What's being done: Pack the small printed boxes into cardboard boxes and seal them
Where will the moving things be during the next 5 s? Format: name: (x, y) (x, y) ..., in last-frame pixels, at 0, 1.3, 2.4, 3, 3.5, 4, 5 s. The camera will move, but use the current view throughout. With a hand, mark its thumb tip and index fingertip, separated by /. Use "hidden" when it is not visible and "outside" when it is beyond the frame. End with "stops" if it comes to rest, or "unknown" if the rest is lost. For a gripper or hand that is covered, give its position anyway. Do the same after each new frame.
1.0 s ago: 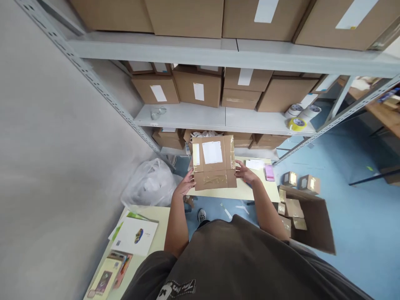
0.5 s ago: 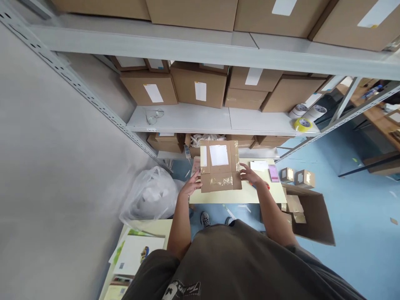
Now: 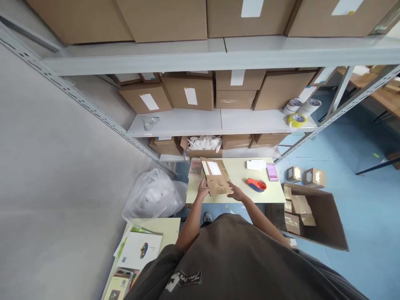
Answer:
brown cardboard box with white label: (216, 178) (223, 180) (226, 181) stops
orange and blue tape dispenser: (256, 184) (256, 184) (256, 184) (256, 184) (256, 184) (260, 181) (259, 176)
left hand: (214, 188)/(206, 178) (213, 182)/(206, 169) (214, 180)/(214, 175) (217, 180)/(213, 175) (217, 177)/(212, 174) stops
right hand: (227, 197)/(226, 181) (233, 188)/(236, 175) (235, 184)/(240, 177) unknown

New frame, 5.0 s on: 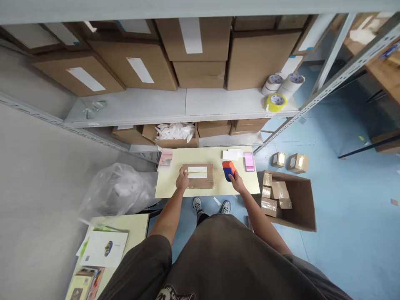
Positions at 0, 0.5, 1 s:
orange and blue tape dispenser: (229, 171) (202, 173) (204, 172)
right hand: (230, 174)/(230, 173) (196, 175)/(201, 174) (199, 176)/(203, 174)

